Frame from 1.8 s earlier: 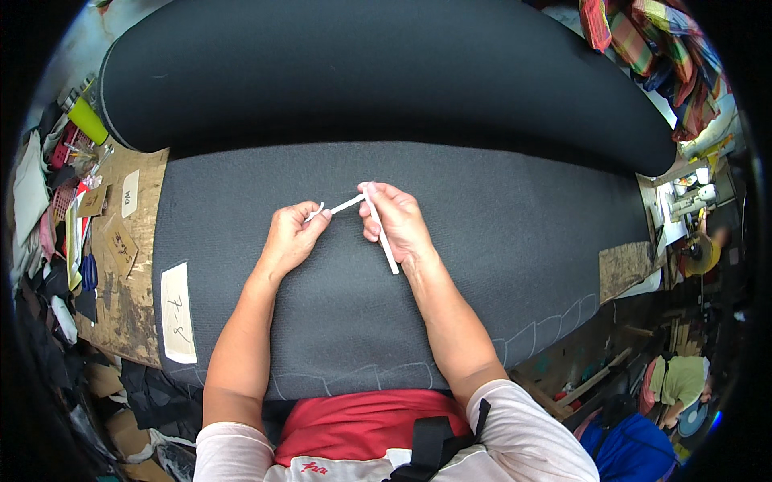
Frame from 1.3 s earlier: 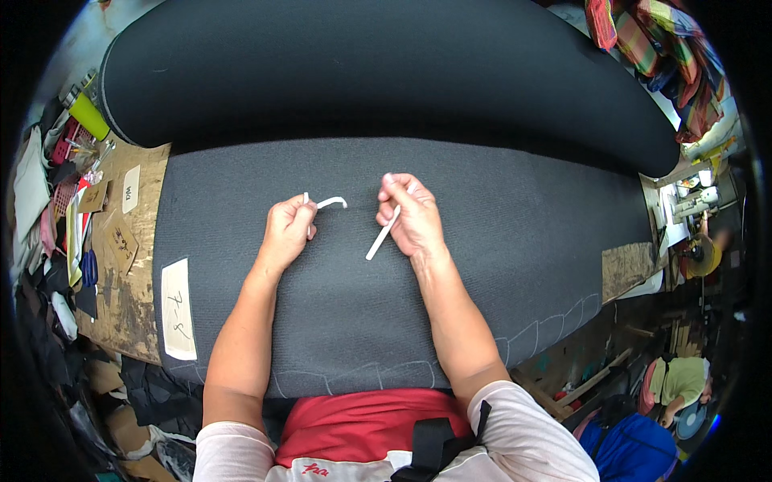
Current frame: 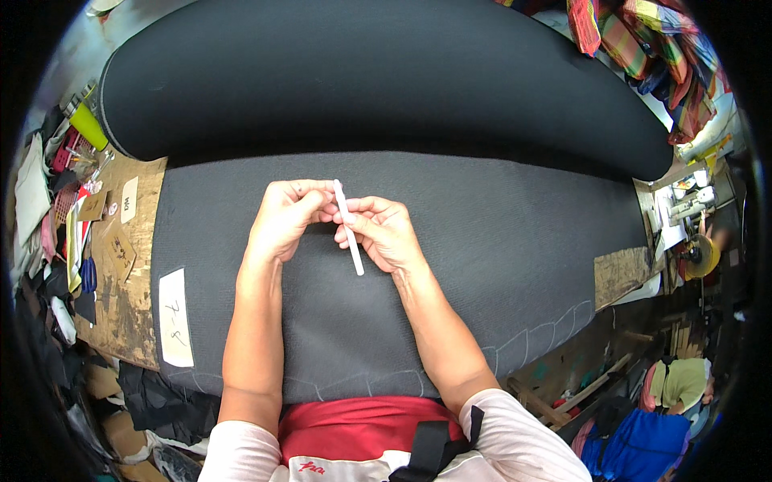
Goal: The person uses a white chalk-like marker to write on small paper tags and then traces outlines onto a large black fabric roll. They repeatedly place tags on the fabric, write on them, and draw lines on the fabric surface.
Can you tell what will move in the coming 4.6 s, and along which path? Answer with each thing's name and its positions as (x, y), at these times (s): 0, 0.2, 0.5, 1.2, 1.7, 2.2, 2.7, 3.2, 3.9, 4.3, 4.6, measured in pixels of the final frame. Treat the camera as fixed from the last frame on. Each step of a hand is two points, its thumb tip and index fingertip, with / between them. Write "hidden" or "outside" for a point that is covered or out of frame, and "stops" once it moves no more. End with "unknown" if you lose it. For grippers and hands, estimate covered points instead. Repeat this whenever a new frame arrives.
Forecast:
white peel-off marking pencil: (349, 228) (346, 225) (349, 219) (350, 212) (350, 211) (352, 209) (356, 207) (348, 211) (347, 210) (314, 205) (258, 200)
left hand: (328, 191)/(338, 186) (324, 193)/(335, 189) (330, 192)/(336, 185) (330, 190)/(334, 184) (331, 187)/(335, 185) (330, 186)/(337, 185) (328, 185)/(337, 188) (235, 158)/(236, 174) (349, 198)/(344, 174) (314, 194)/(302, 158) (262, 185)/(245, 152)
right hand: (350, 213)/(340, 203) (348, 213)/(337, 204) (344, 216)/(342, 202) (347, 212)/(347, 201) (347, 213)/(346, 202) (348, 211)/(349, 199) (353, 205)/(348, 197) (342, 214)/(347, 204) (357, 206)/(365, 195) (303, 181)/(314, 161) (249, 171)/(256, 159)

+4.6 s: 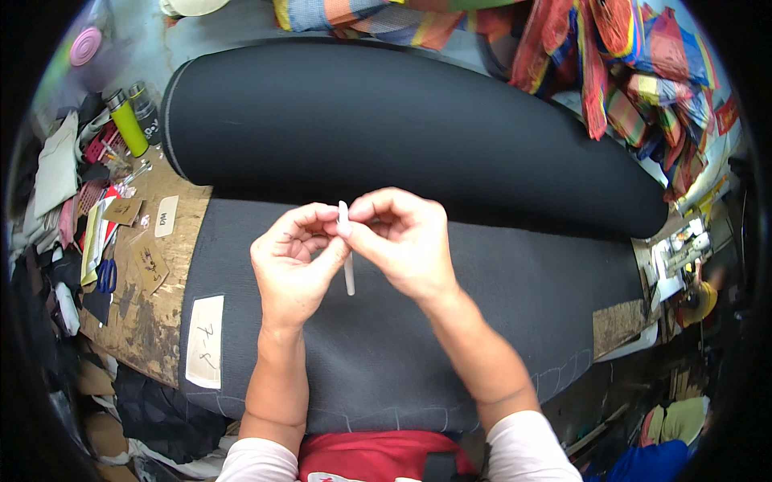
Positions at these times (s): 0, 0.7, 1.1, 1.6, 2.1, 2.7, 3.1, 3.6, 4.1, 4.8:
white peel-off marking pencil: (346, 248) (363, 254) (331, 262) (264, 246) (267, 236) (277, 238) stops
left hand: (348, 236)/(337, 206) (367, 247)/(361, 232) (349, 251)/(350, 235) (219, 192)/(239, 170) (240, 185)/(270, 162) (251, 185)/(286, 166) (247, 186)/(285, 166) (243, 190)/(275, 167) stops
right hand: (344, 224)/(349, 214) (364, 240)/(372, 232) (362, 241)/(364, 225) (295, 273)/(284, 273) (288, 290)/(284, 284) (295, 293)/(292, 287) (291, 292)/(292, 288) (291, 288)/(291, 286) (295, 290)/(293, 286) (299, 291)/(301, 287)

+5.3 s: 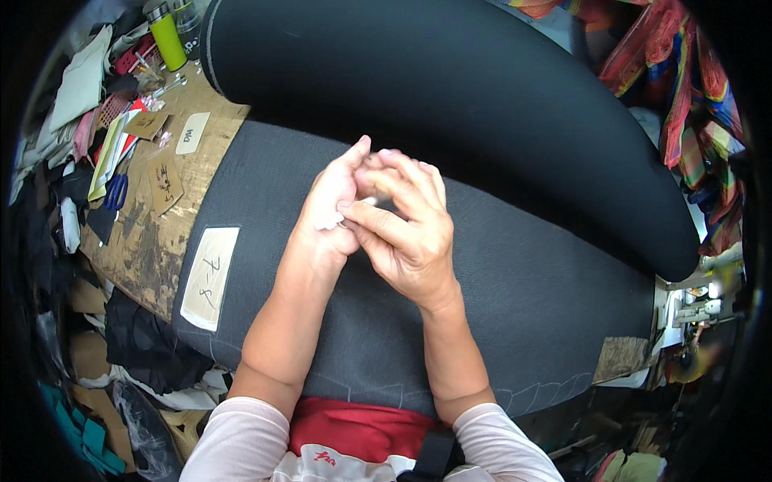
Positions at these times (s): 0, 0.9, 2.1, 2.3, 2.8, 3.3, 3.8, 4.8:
white peel-off marking pencil: (352, 210) (412, 182) (447, 219) (451, 215) (451, 221) (466, 211) (438, 220) (300, 226)
curly white paper strip: hidden hidden (412, 165) (408, 161) (402, 157) (218, 124) (164, 139) hidden
left hand: (359, 134)/(391, 154) (398, 156)/(407, 159) (369, 154)/(365, 160) (356, 144)/(355, 152) (340, 138)/(341, 143) (212, 126)/(216, 123) (160, 150)/(157, 156) (278, 272)/(230, 243)
right hand: (350, 219)/(344, 200) (412, 183)/(409, 168) (460, 167)/(453, 169) (461, 168)/(454, 168) (476, 167)/(461, 165) (533, 180)/(478, 151) (447, 192)/(440, 155) (268, 229)/(268, 224)

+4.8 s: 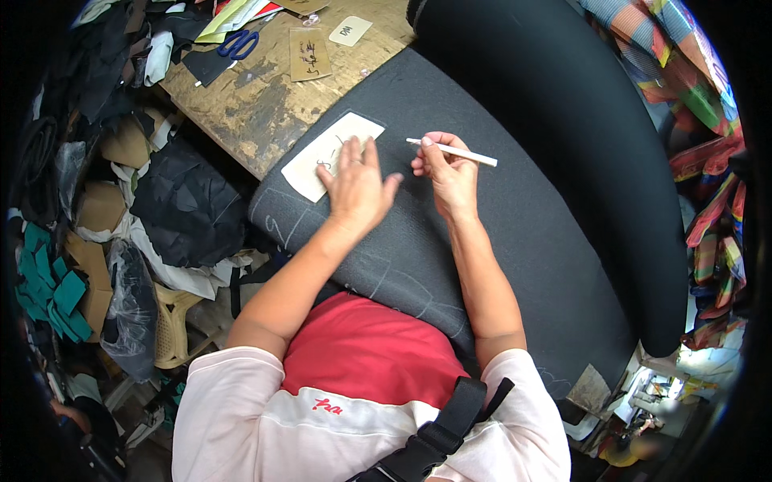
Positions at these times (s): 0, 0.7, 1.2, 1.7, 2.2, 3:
white peel-off marking pencil: (452, 151) (435, 118) (407, 117) (413, 113) (416, 113) (389, 70)
cream paper template marked 7-8: (334, 154) (405, 91) (396, 92) (401, 90) (397, 86) (395, 84)
left hand: (393, 181)/(359, 137) (409, 78)/(404, 71) (389, 77)/(386, 62) (369, 89)/(382, 76) (396, 115)/(401, 91) (397, 115)/(401, 91)
right hand: (425, 140)/(421, 137) (397, 124)/(436, 93) (390, 120)/(406, 95) (398, 116)/(416, 91) (403, 119)/(412, 90) (372, 81)/(373, 84)

